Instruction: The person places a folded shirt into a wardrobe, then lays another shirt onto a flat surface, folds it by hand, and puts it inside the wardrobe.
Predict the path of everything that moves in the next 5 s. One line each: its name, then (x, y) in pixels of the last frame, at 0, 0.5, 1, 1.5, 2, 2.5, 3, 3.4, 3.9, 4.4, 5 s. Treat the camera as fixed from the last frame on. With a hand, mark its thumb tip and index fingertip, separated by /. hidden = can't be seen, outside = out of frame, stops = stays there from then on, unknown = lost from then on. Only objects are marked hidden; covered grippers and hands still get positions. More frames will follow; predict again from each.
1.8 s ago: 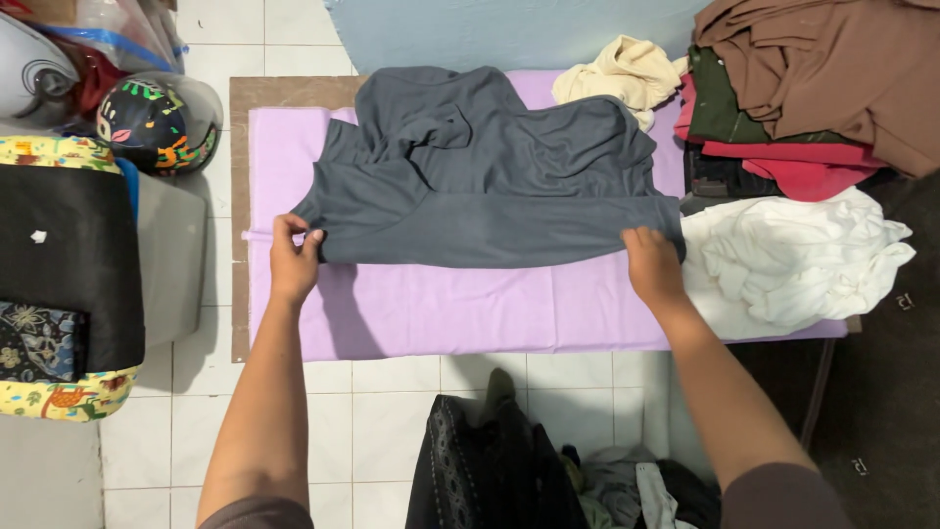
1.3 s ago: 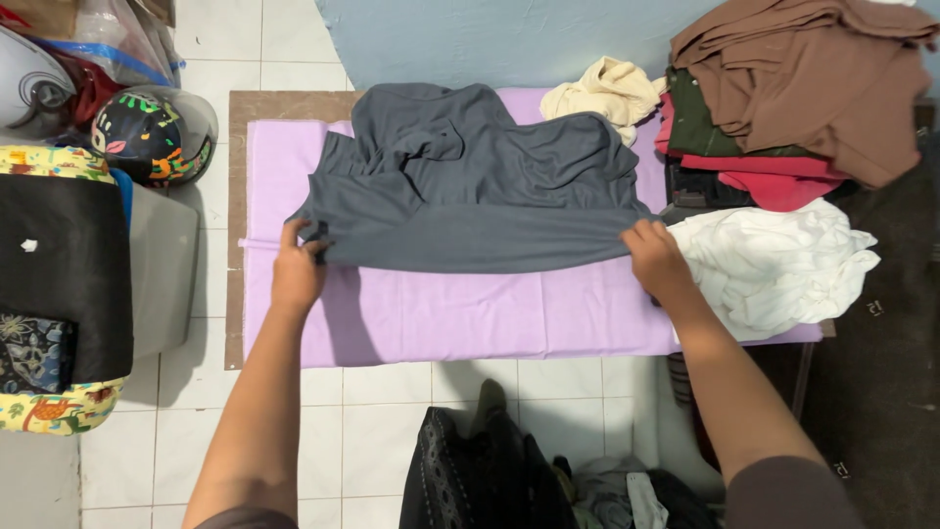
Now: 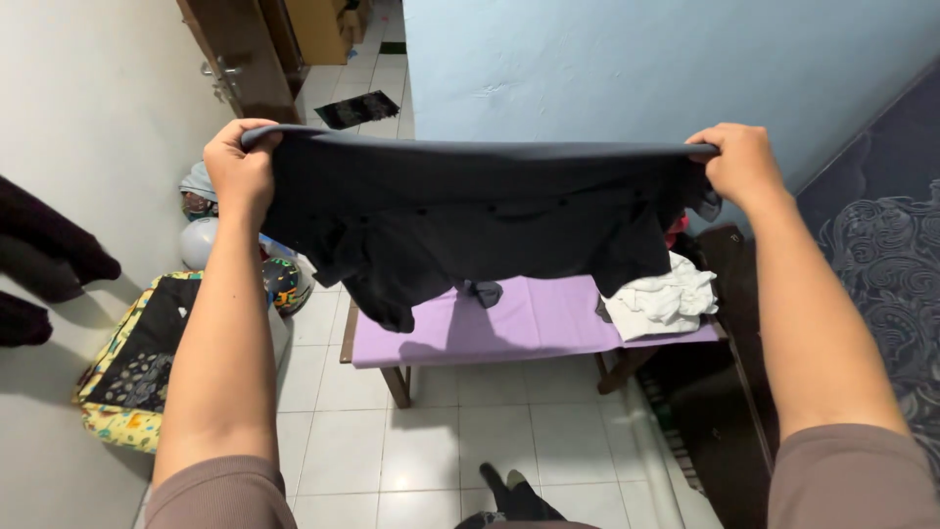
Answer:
dark gray long-sleeved shirt: (477, 213) (488, 224) (486, 178) (476, 87) (473, 264) (482, 246) (476, 302) (478, 299) (478, 300) (469, 306) (466, 308)
left hand: (273, 133)/(274, 126) (246, 83)/(240, 88) (329, 81)/(324, 84) (307, 42)/(308, 45) (360, 270)/(361, 272) (364, 243)/(365, 245) (380, 359)/(383, 357) (376, 357)/(381, 353) (401, 338)/(401, 329) (432, 324)/(412, 305) (435, 325)/(412, 305)
right hand: (717, 156)/(691, 137) (768, 132)/(734, 113) (660, 112)/(652, 100) (674, 73)/(665, 57) (613, 257)/(602, 248) (613, 241)/(603, 230) (597, 331)/(581, 320) (598, 333)/(584, 321) (565, 313)/(556, 306) (452, 275)/(448, 271) (427, 286)/(432, 285)

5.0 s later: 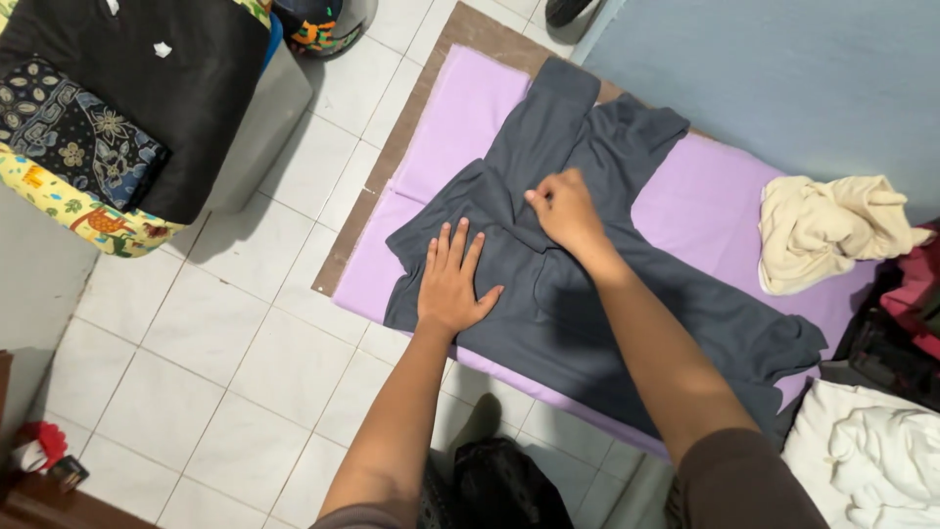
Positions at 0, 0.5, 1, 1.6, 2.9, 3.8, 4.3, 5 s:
dark gray long-sleeved shirt: (566, 287) (574, 279) (576, 271) (550, 318) (574, 310) (589, 307) (588, 300) (593, 315)
left hand: (498, 288)/(479, 232) (498, 289)/(479, 233) (497, 287)/(478, 230) (460, 277)/(448, 247) (453, 294)/(427, 281) (456, 291)/(474, 275) (449, 299)/(461, 284) (506, 328)/(500, 298)
right hand: (525, 196)/(535, 194) (559, 116)/(569, 85) outside (505, 289)/(502, 241) (658, 454)/(638, 432) (706, 413)/(751, 390) (701, 415)/(731, 396) (623, 347)/(620, 338)

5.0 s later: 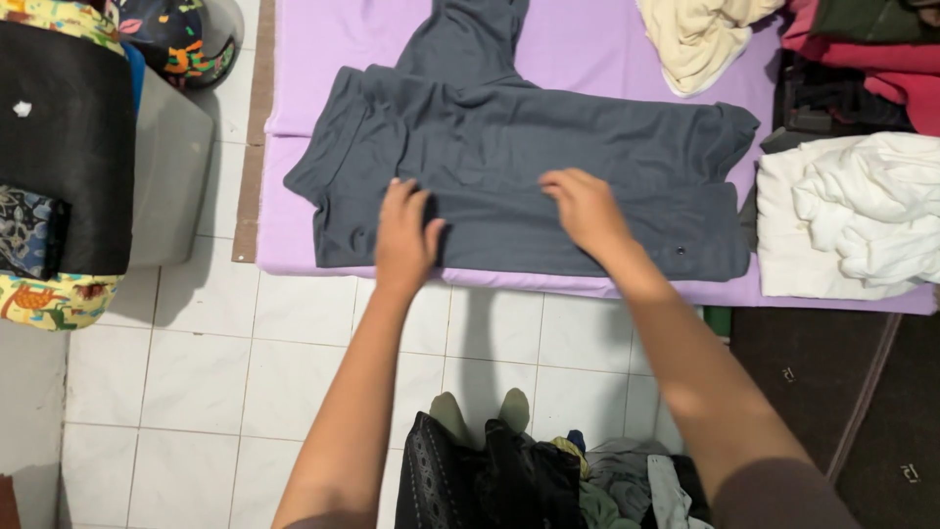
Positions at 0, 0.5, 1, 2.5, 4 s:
left hand: (440, 223)/(419, 192) (469, 242)/(423, 185) (471, 242)/(424, 184) (464, 239)/(420, 182) (642, 201)/(628, 204)
right hand: (554, 186)/(548, 180) (462, 181)/(468, 180) (461, 182)/(464, 178) (670, 229)/(691, 194) (698, 243)/(706, 218)

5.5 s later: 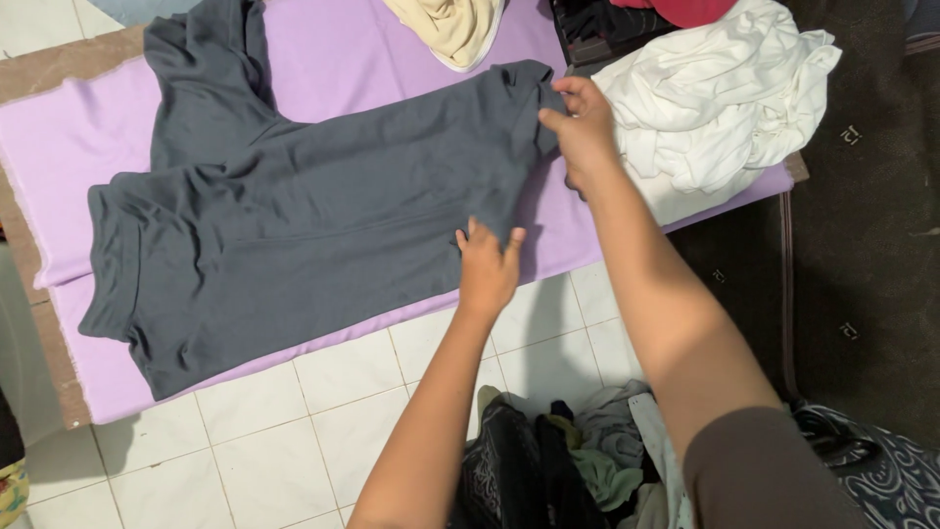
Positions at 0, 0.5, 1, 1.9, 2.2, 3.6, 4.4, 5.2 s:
dark gray long-sleeved shirt: (308, 213) (315, 223) (320, 210) (324, 220) (324, 220) (321, 223) (241, 210) (202, 247)
left hand: (521, 230)/(504, 223) (493, 249)/(486, 224) (438, 264)/(392, 222) (441, 276)/(393, 223) (442, 276)/(393, 224) (244, 174)/(237, 161) (107, 98)/(176, 118) outside
right hand: (542, 116)/(556, 84) (532, 192)/(538, 157) (518, 231)/(528, 177) (516, 229)/(525, 178) (515, 228)/(524, 178) (283, 69)/(314, 48) outside outside

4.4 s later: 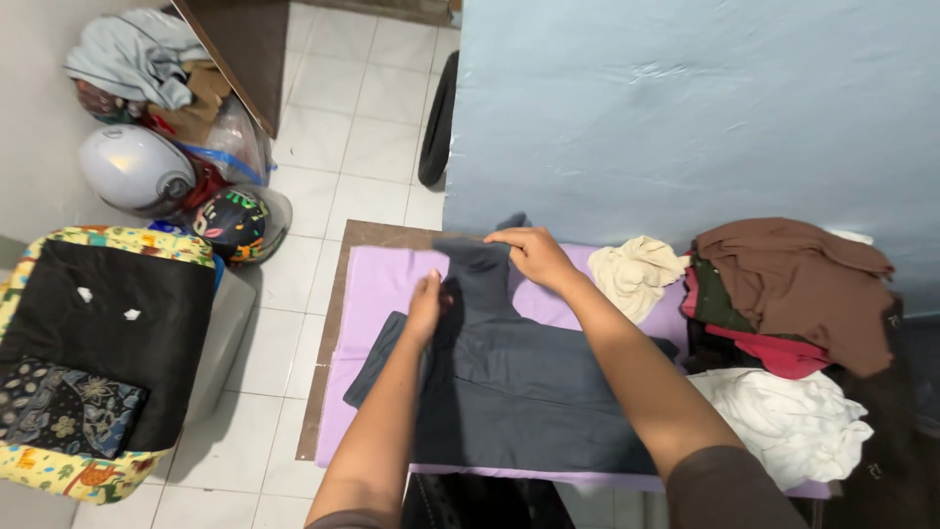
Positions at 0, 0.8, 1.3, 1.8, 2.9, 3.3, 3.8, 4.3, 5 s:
dark gray long-sleeved shirt: (507, 379) (514, 410) (519, 427) (523, 424) (555, 390) (527, 370) (522, 377) (518, 371) (547, 358)
left hand: (434, 271)/(446, 282) (461, 257)/(444, 264) (485, 264)/(478, 252) (515, 218)/(512, 202) (525, 171)/(516, 165) (491, 268)/(469, 251) (556, 330)/(562, 320) (560, 326)/(556, 320) (565, 298)/(562, 291)
right hand: (512, 247)/(488, 236) (508, 256)/(503, 232) (519, 232)/(527, 191) (561, 174)/(569, 132) (629, 305)/(624, 292) (617, 357)/(612, 336) (633, 386)/(634, 377) (645, 365)/(652, 354) (670, 326)/(671, 304)

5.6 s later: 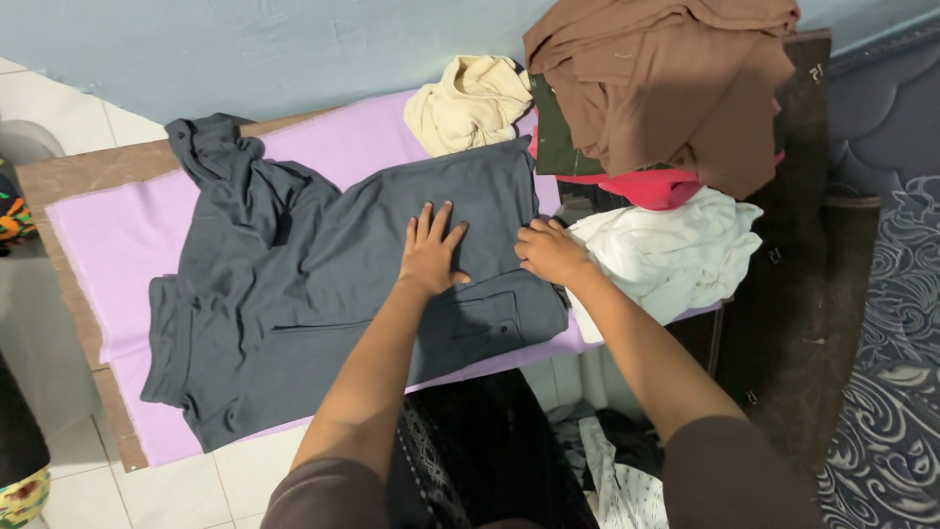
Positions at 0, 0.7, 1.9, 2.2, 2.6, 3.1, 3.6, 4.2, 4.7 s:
dark gray long-sleeved shirt: (352, 279) (350, 280) (350, 287) (330, 298) (327, 301) (289, 300) (322, 292) (339, 285) (342, 316)
left hand: (467, 280)/(465, 223) (445, 276)/(436, 216) (262, 195)/(261, 178) (216, 268)/(185, 246) (196, 296)/(180, 285) (138, 298)/(109, 282) (215, 249)/(210, 236) (165, 224)/(176, 224) (72, 321)/(71, 308)
right hand: (524, 268)/(525, 256) (534, 211)/(536, 201) (273, 206)/(283, 135) (227, 231)/(190, 216) (236, 228)/(223, 218) (185, 200)/(156, 169) (247, 144)/(246, 118) (415, 186)/(398, 153) (490, 183)/(479, 179)

